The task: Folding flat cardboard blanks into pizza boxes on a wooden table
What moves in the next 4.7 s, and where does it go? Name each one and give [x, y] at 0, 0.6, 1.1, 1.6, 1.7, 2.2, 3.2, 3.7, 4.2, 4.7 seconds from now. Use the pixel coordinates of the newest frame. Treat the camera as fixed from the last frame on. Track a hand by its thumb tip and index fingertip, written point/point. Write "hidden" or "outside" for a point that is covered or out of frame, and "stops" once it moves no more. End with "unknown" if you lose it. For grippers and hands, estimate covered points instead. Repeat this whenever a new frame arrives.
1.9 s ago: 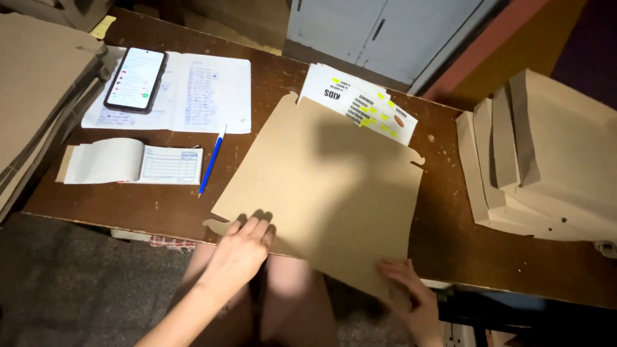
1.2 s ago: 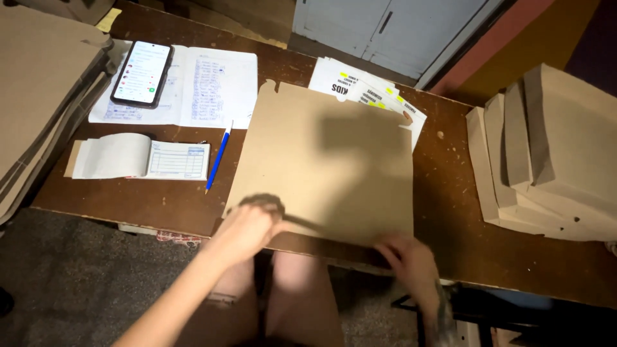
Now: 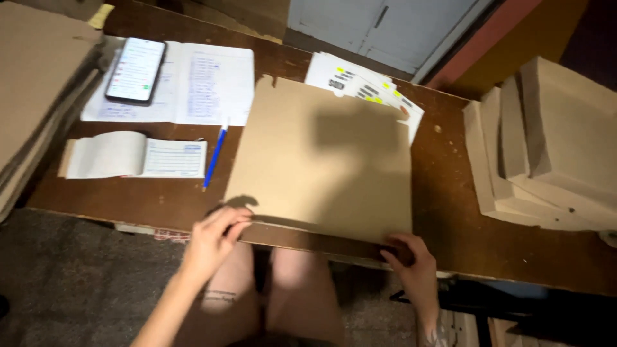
brown cardboard pizza box blank: [323, 162] [318, 155] [322, 158] [322, 189] [315, 189] [297, 202] [262, 199] [341, 165] [324, 190] [323, 173]
left hand: [247, 223]/[247, 218] [226, 213]/[234, 207] [255, 230]/[271, 213] [248, 238]/[262, 220] [250, 263]/[274, 241] [254, 289]/[250, 299] [233, 314]/[208, 282] [219, 237]/[220, 243] [233, 256]/[241, 241] [256, 237]/[241, 226]
right hand: [384, 252]/[389, 240] [391, 252]/[390, 248] [402, 257]/[403, 250] [321, 325]/[310, 308] [296, 310]/[291, 304] [366, 268]/[357, 234] [394, 247]/[398, 232] [426, 262]/[415, 235] [381, 278]/[376, 266] [372, 249]/[381, 240]

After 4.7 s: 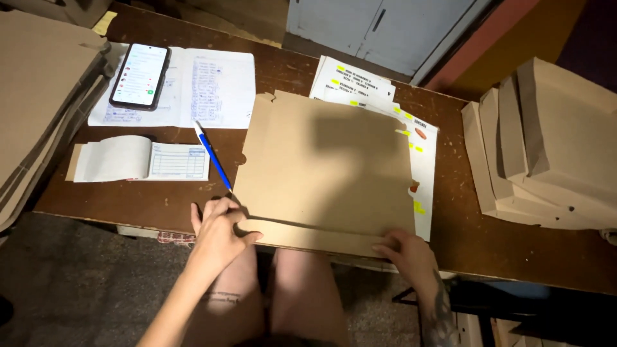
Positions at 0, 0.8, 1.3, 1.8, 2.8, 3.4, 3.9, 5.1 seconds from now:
brown cardboard pizza box blank: [326, 173] [324, 176] [305, 170] [311, 172] [369, 209] [334, 183] [335, 171] [336, 171]
left hand: [261, 237]/[245, 227] [256, 245]/[253, 240] [285, 257]/[290, 242] [320, 252]/[316, 255] [285, 241]/[301, 229] [266, 257]/[263, 244] [277, 230]/[265, 220] [275, 231]/[260, 222]
right hand: [375, 247]/[384, 239] [385, 257]/[389, 249] [349, 286]/[355, 263] [373, 276]/[374, 273] [417, 280]/[402, 261] [368, 277]/[367, 259] [374, 252]/[382, 250] [409, 272]/[413, 266]

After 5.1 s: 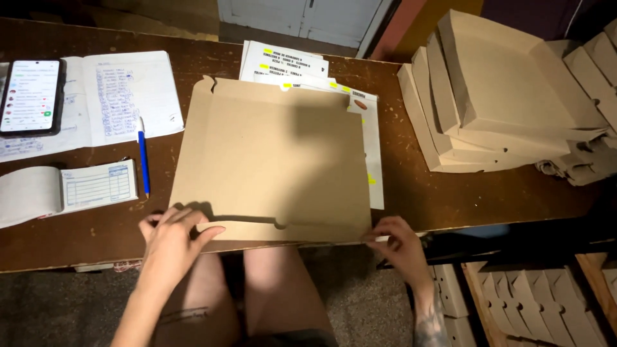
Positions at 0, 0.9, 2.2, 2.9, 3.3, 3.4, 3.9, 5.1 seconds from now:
brown cardboard pizza box blank: [277, 159] [294, 180] [282, 153] [280, 156] [281, 168] [284, 164] [282, 160] [276, 155]
left hand: [223, 234]/[207, 228] [247, 262]/[257, 250] [231, 225]/[212, 206] [266, 270]/[276, 256] [293, 268]/[315, 262] [305, 263]/[311, 260] [319, 245]/[315, 246] [272, 257]/[270, 243]
right hand: [369, 242]/[371, 236] [301, 309]/[295, 296] [329, 220]/[340, 214] [348, 206]/[353, 196] [333, 277]/[338, 262] [336, 277]/[336, 269] [341, 265]/[339, 266] [330, 233]/[342, 197]

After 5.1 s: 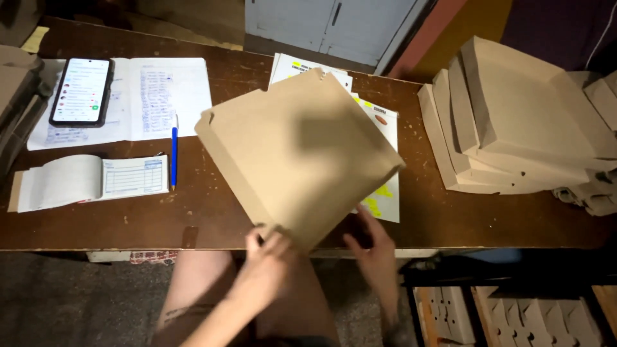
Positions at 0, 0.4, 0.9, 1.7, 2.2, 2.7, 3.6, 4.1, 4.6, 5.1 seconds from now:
brown cardboard pizza box blank: [299, 159] [287, 166] [291, 164] [311, 165] [282, 174] [287, 169] [306, 159] [312, 162] [315, 165] [310, 161]
left hand: [288, 257]/[287, 243] [314, 266]/[320, 264] [324, 247]/[321, 250] [233, 248]/[248, 229] [313, 278]/[320, 272] [321, 252]/[323, 254] [240, 249]/[257, 235] [314, 270]/[324, 261] [321, 255]/[317, 256] [321, 243]/[325, 248]
right hand: [347, 237]/[360, 203] [344, 273]/[344, 266] [337, 262]/[338, 259] [402, 230]/[401, 222] [347, 269]/[347, 250] [351, 273]/[344, 271] [385, 215]/[392, 201] [331, 273]/[335, 261] [331, 272]/[345, 256] [350, 269]/[346, 266]

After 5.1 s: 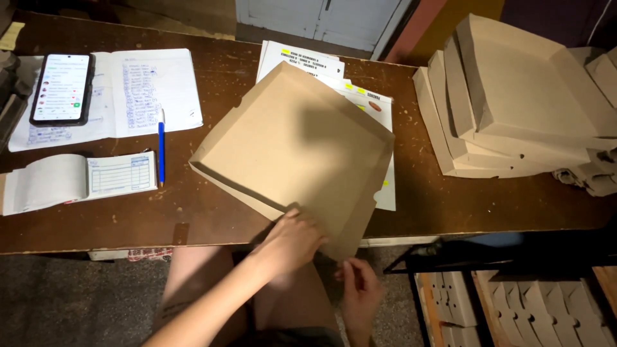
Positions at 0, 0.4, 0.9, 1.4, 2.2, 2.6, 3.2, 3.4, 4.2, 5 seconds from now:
brown cardboard pizza box blank: [297, 157] [290, 158] [272, 154] [267, 150] [281, 152] [272, 167] [9, 157] [9, 157] [9, 157] [154, 175]
folded brown cardboard box lid: [535, 85] [535, 85] [535, 85] [535, 85] [535, 85] [555, 56] [337, 192] [285, 202] [267, 162] [265, 148]
left hand: [317, 239]/[321, 244] [296, 243]/[319, 247] [301, 232]/[316, 239] [301, 240]/[322, 235] [256, 239]/[267, 228] [264, 242]/[265, 221] [201, 278]/[144, 187] [197, 319]/[180, 216] [192, 212]/[169, 153] [179, 187]/[165, 153]
right hand: [347, 264]/[342, 262] [339, 255]/[337, 258] [337, 244]/[340, 247] [327, 239]/[334, 241] [495, 142]/[527, 118] [548, 116]/[560, 114] [499, 218]/[491, 199] [419, 163]/[413, 167] [339, 259]/[358, 196] [339, 226]/[349, 200]

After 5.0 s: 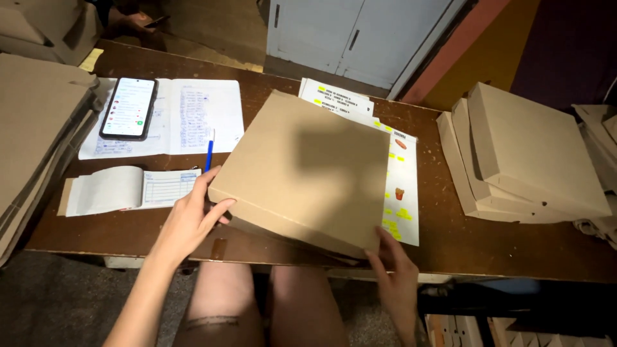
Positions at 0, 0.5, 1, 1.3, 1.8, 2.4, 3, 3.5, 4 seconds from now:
brown cardboard pizza box blank: [301, 193] [304, 189] [307, 183] [302, 180] [276, 187] [285, 188] [291, 174] [304, 175] [305, 177]
folded brown cardboard box lid: [307, 173] [306, 169] [307, 168] [311, 168] [316, 171] [321, 170] [317, 160] [328, 162] [327, 166]
left hand: [233, 202]/[221, 171] [233, 212]/[223, 179] [233, 211]/[217, 189] [233, 217]/[223, 200] [240, 224]/[234, 211] [247, 227]/[241, 201] [255, 215]/[240, 207] [261, 219]/[259, 219] [247, 225]/[242, 213]
right hand: [368, 252]/[379, 228] [368, 254]/[370, 228] [364, 254]/[369, 239] [360, 253]/[373, 235] [368, 248]/[378, 226] [369, 245]/[383, 222] [335, 229]/[348, 205] [292, 222]/[292, 194] [268, 229]/[261, 214]

